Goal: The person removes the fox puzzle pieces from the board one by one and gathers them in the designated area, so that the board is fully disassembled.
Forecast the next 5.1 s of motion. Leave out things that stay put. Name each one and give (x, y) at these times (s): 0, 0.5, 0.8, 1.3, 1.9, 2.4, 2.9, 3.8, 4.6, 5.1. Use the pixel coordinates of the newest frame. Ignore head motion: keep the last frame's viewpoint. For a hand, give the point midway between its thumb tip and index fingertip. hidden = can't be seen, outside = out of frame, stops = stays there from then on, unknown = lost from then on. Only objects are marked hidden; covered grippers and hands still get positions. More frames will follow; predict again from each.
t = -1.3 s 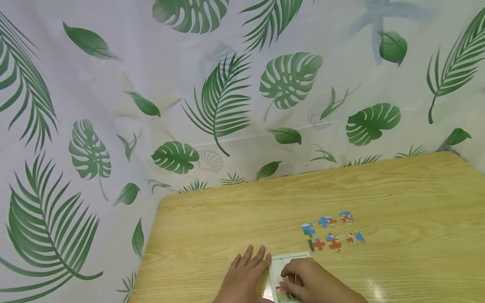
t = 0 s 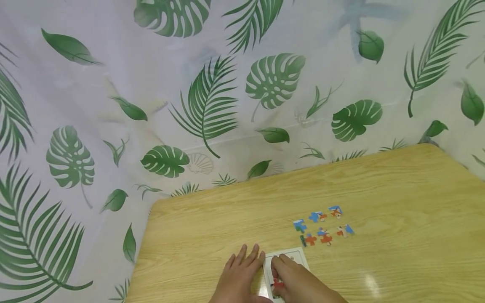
orange and green puzzle piece: (277, 289) (281, 288) (292, 282) (321, 256) (317, 261) stops
fox legs puzzle piece: hidden hidden hidden (292, 287) (292, 287) (292, 287) (289, 288) (288, 289) (295, 282) (334, 252)
right hand: (278, 275) (280, 274) (289, 264) (318, 246) (317, 250) (307, 252) (289, 274) (292, 276) (298, 272) (335, 240)

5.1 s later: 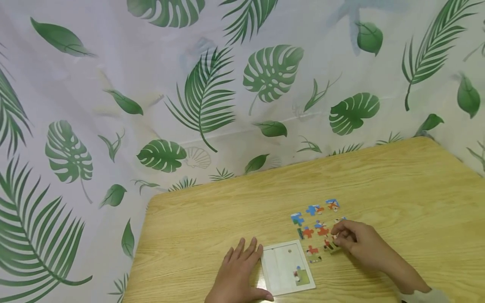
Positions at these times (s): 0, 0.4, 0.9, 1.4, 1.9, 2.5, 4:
green corner puzzle piece: (302, 277) (302, 277) (302, 277) (302, 277) (302, 277) (301, 275) (351, 237)
right hand: (331, 233) (336, 237) (334, 240) (331, 242) (305, 250) (300, 267) (346, 226)

